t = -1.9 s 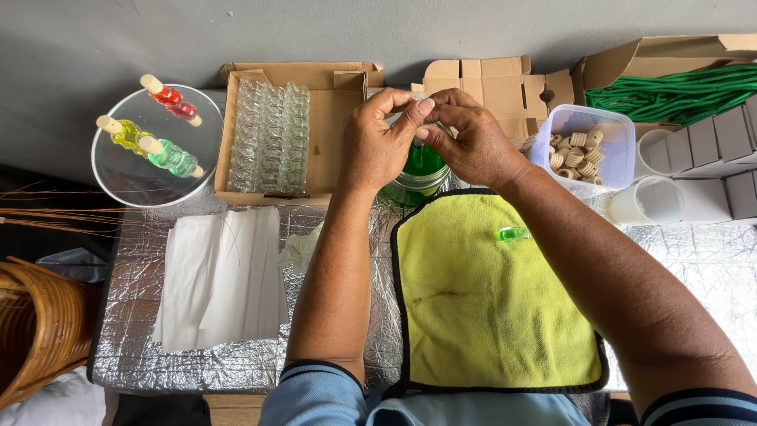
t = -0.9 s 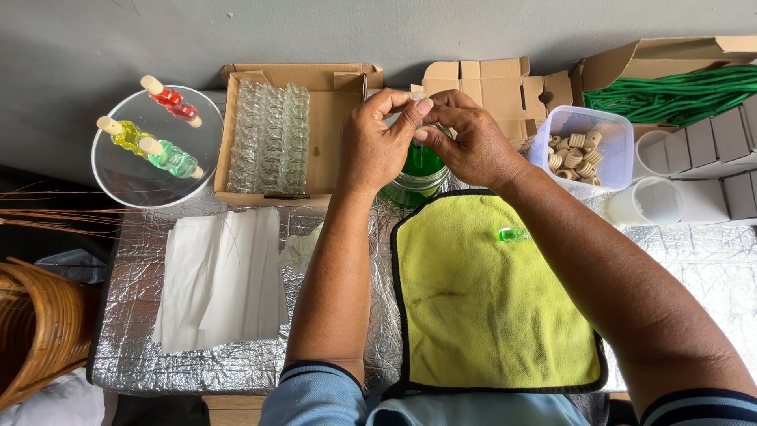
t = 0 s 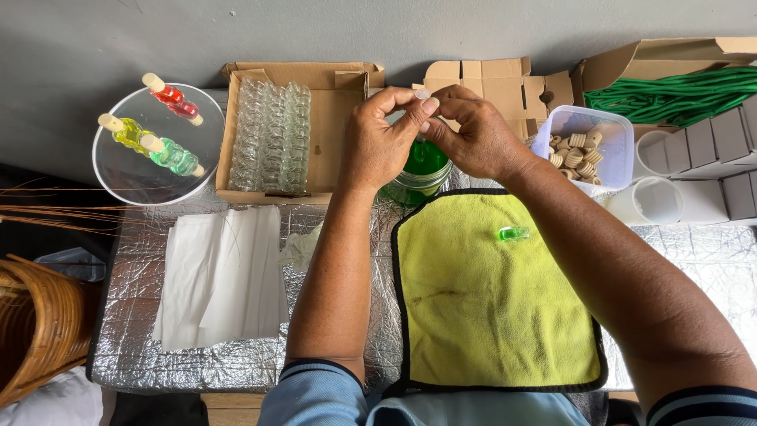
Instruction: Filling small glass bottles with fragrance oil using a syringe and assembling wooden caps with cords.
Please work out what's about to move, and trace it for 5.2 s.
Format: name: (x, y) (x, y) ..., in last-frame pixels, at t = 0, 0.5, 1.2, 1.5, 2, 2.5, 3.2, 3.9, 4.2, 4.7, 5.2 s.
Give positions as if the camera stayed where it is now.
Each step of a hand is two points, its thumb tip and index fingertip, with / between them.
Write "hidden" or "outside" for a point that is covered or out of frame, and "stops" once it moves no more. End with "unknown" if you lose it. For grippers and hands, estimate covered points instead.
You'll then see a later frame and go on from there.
clear plastic syringe: (423, 121) (437, 114) (470, 91) (468, 103) (470, 117) (478, 119) (664, 109) (697, 105) (668, 108) (645, 111) (631, 113)
small ribbed glass bottle with green oil: (513, 234) (513, 234) (513, 234) (513, 234) (513, 235) (512, 231) (534, 194) (566, 178) (572, 172) stops
left hand: (434, 98)/(429, 100) (427, 99)/(421, 89) (515, 240)/(480, 221) (534, 267)/(528, 173) (523, 261)/(521, 194) (522, 250)/(517, 218) (553, 205)/(553, 182) (568, 166)/(596, 170) (565, 128)/(597, 172) (575, 124)/(604, 150) (586, 134)/(601, 161)
right hand: (417, 122)/(419, 123) (433, 107)/(431, 106) (467, 79)/(469, 86) (472, 90)/(470, 95) (474, 104)/(463, 113) (480, 101)/(476, 111) (696, 94)/(684, 73) (735, 89)/(734, 64) (703, 93)/(693, 71) (678, 94)/(668, 74) (651, 99)/(649, 68)

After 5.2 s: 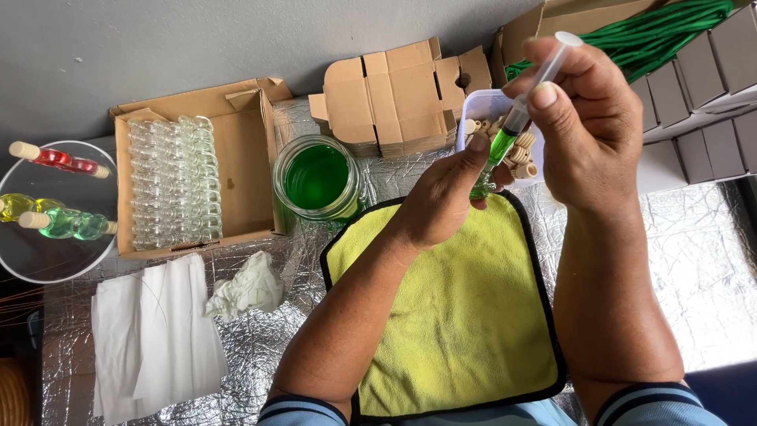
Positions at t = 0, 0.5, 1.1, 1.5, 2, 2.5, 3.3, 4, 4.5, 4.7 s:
left hand: (480, 138)/(518, 155) (481, 135)/(514, 173) (482, 138)/(513, 170) (481, 137)/(516, 163) (481, 137)/(518, 154) (480, 138)/(520, 144) (482, 138)/(514, 168) (480, 137)/(514, 164) (480, 137)/(515, 165) (481, 139)/(510, 175)
right hand: (538, 89)/(535, 48) (498, 122)/(559, 10) (503, 116)/(562, 18) (504, 116)/(565, 18) (504, 114)/(563, 20) (505, 112)/(560, 22) (522, 105)/(553, 34) (520, 106)/(549, 38) stops

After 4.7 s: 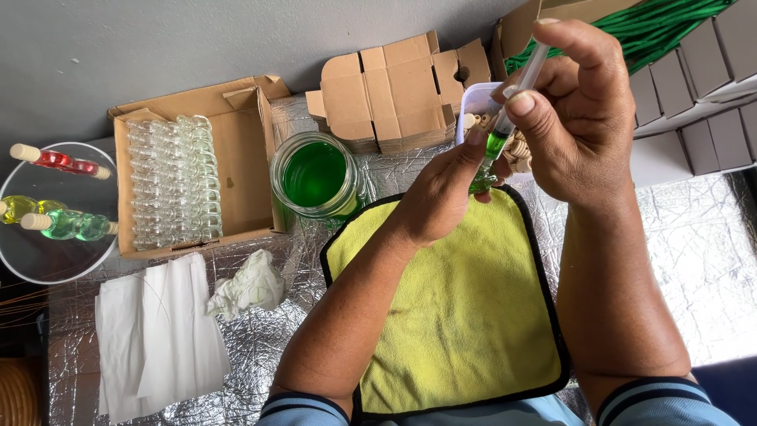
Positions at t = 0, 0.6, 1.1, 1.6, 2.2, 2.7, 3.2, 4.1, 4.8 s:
right hand: (516, 99)/(543, 31) (517, 99)/(542, 31) (515, 98)/(540, 38) (515, 99)/(541, 37) (515, 98)/(538, 41) (514, 97)/(536, 44) (515, 97)/(531, 48) (517, 95)/(533, 51) (516, 96)/(532, 55)

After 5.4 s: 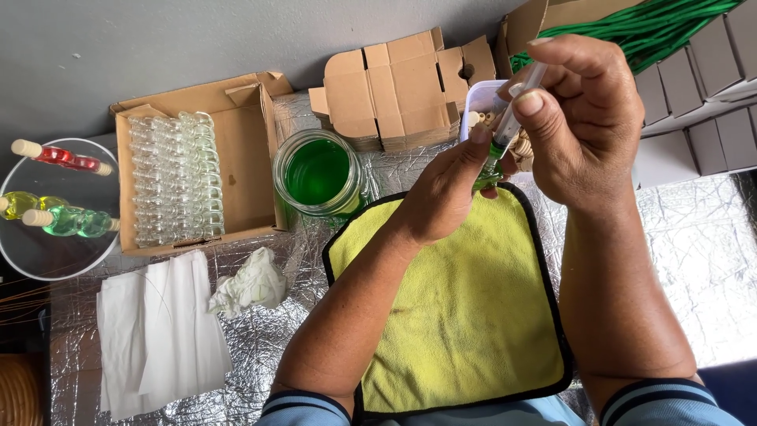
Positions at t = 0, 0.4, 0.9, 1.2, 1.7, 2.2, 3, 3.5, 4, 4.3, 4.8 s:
right hand: (524, 94)/(540, 53) (522, 95)/(537, 57) (522, 97)/(538, 56) (524, 96)/(538, 62) (525, 96)/(537, 60) (521, 98)/(538, 42) (524, 91)/(527, 52) (525, 92)/(524, 55) (524, 92)/(524, 59) (527, 92)/(524, 58) (524, 94)/(519, 67)

